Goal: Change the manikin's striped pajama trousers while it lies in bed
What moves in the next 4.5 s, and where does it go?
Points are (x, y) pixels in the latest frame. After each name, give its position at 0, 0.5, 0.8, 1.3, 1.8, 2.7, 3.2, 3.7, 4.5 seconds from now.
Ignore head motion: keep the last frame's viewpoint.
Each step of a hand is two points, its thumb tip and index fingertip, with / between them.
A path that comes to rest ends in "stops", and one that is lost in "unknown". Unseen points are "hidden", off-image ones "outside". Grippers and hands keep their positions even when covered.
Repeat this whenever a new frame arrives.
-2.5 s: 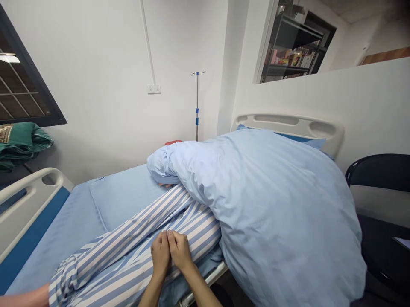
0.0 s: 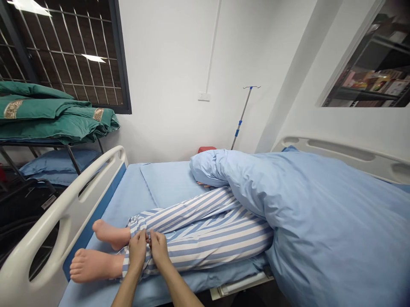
left hand: (144, 232)/(147, 240) (165, 230)/(167, 238) (173, 228)/(174, 238) (188, 230)/(189, 238) (209, 225)/(209, 236) (231, 225)/(233, 233) (207, 227)/(207, 238) (139, 246)/(142, 244) (140, 248)/(140, 252)
right hand: (152, 230)/(149, 246) (170, 227)/(168, 241) (178, 229)/(175, 240) (194, 228)/(192, 239) (215, 224)/(214, 236) (243, 216)/(240, 225) (239, 219)/(236, 227) (236, 220)/(235, 226) (207, 222)/(209, 229)

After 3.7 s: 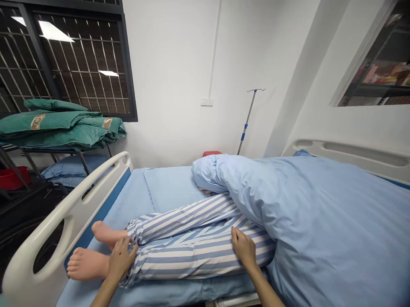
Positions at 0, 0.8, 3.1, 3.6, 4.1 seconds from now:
manikin leg in striped pajamas: (173, 221) (173, 221) (172, 215) (191, 182) (202, 169)
right hand: (233, 229)/(233, 236) (203, 229)/(205, 236) (101, 238)/(115, 224) (143, 127)/(152, 136) (180, 96)/(178, 113)

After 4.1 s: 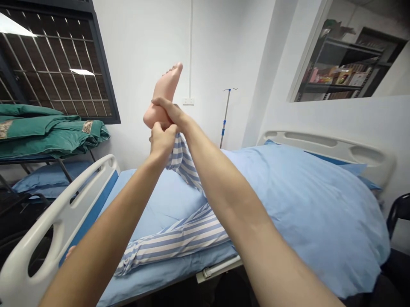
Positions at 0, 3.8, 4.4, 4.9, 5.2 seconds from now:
manikin leg in striped pajamas: (183, 162) (168, 170) (162, 173) (155, 199) (155, 209)
left hand: (175, 128)/(171, 126) (160, 147)/(153, 144) (153, 153)/(143, 149) unknown
right hand: (157, 101)/(158, 115) (138, 117)/(145, 126) (126, 127)/(136, 133) (94, 202)/(104, 191) (100, 228)/(105, 216)

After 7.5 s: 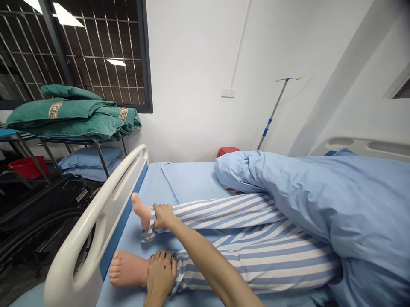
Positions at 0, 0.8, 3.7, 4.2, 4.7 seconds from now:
manikin leg in striped pajamas: (202, 213) (196, 226) stops
manikin leg in striped pajamas: (237, 269) (237, 269) (252, 282) (229, 293) (309, 228)
left hand: (170, 258)/(172, 257) (169, 260)/(170, 259) (153, 257)/(141, 243) unknown
right hand: (153, 231)/(155, 211) (164, 252)/(163, 234) (148, 261)/(153, 229) (142, 304)/(147, 264) (263, 152)/(245, 145)

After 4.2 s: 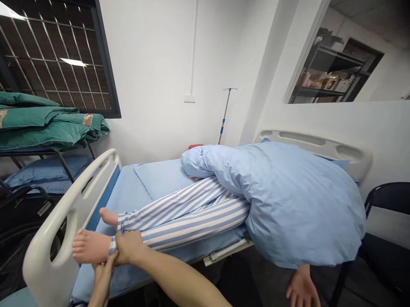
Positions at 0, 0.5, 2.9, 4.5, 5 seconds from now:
manikin leg in striped pajamas: (173, 233) (183, 173) (203, 161) (178, 233) (181, 235)
right hand: (114, 261)/(118, 237) (160, 141)/(157, 139) (187, 120)/(182, 119) (118, 258)/(120, 240) (128, 262)/(127, 237)

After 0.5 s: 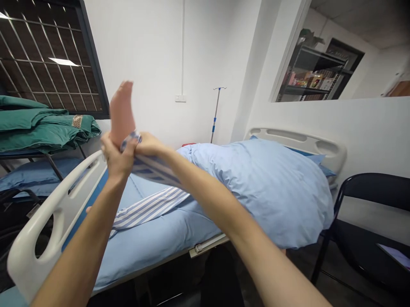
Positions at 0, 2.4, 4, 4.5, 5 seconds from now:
manikin leg in striped pajamas: (160, 171) (181, 159) (165, 228) stops
left hand: (136, 142)/(112, 133) (165, 113)/(140, 108) (105, 248)/(104, 250) (104, 255)/(102, 256) (97, 262)/(94, 274)
right hand: (134, 142)/(132, 140) (158, 122)/(155, 121) (105, 254)/(107, 237) (114, 256)/(113, 234) (163, 217)/(164, 211)

